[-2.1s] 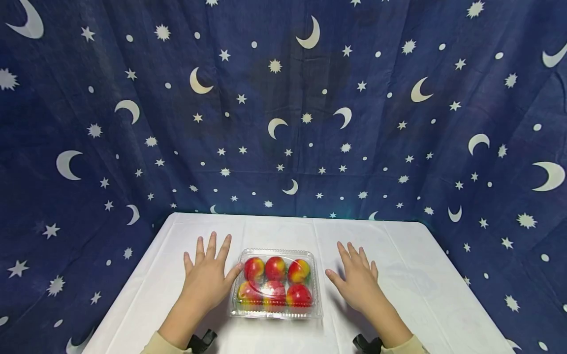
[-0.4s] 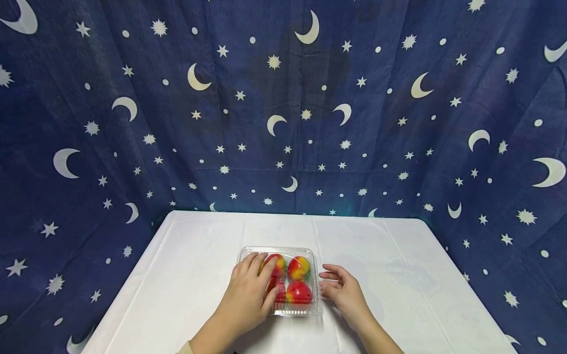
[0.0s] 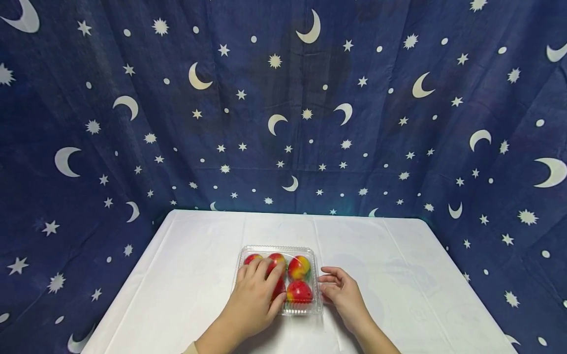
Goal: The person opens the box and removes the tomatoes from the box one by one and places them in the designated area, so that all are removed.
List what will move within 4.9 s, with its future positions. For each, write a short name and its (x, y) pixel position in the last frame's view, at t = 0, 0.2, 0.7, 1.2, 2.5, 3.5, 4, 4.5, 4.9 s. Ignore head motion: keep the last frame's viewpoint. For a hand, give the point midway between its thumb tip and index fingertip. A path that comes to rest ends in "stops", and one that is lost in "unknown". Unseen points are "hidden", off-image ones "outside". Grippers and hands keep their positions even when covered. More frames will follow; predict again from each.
left hand: (287, 281) (290, 285) (300, 298) (305, 306) (308, 316) (305, 312) (308, 313) (306, 312) (302, 313)
right hand: (322, 280) (322, 282) (323, 287) (322, 291) (321, 295) stops

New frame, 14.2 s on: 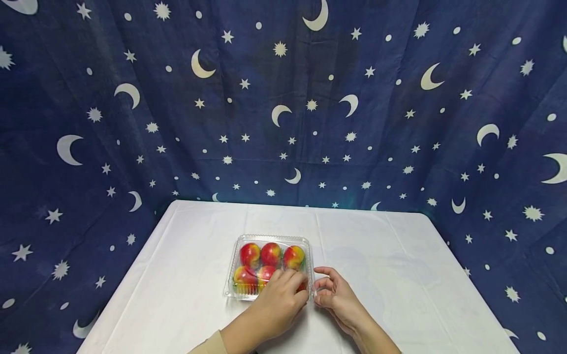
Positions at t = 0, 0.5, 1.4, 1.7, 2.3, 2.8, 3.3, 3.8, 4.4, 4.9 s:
left hand: (307, 304) (305, 301) (296, 284) (286, 277) (262, 261) (241, 256) (225, 256) (220, 263) (225, 271) (227, 272)

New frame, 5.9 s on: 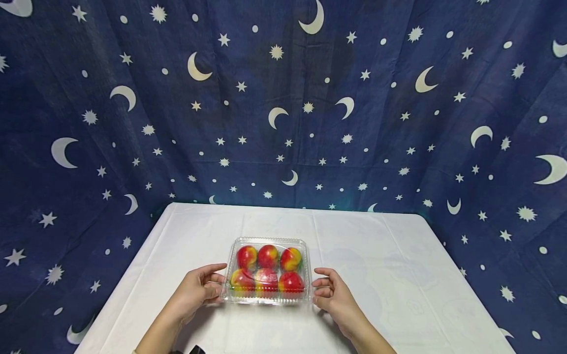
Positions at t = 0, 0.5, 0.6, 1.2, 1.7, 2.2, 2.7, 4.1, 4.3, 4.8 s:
right hand: (316, 287) (317, 286) (317, 286) (312, 286) (303, 290) (292, 294) (279, 297) (251, 304) (249, 304) (242, 307)

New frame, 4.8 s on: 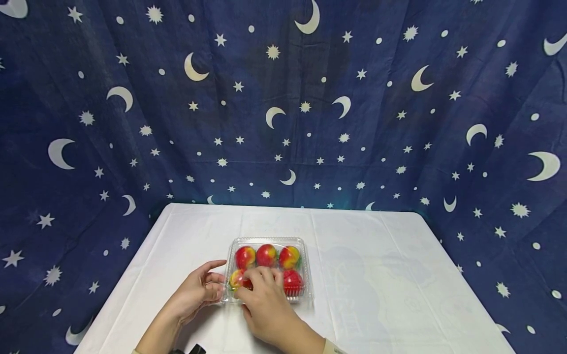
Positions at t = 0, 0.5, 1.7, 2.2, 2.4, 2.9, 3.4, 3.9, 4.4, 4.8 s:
right hand: (241, 306) (239, 306) (238, 305) (239, 305) (239, 304) (239, 302) (240, 300) (239, 299) (240, 297) (240, 294)

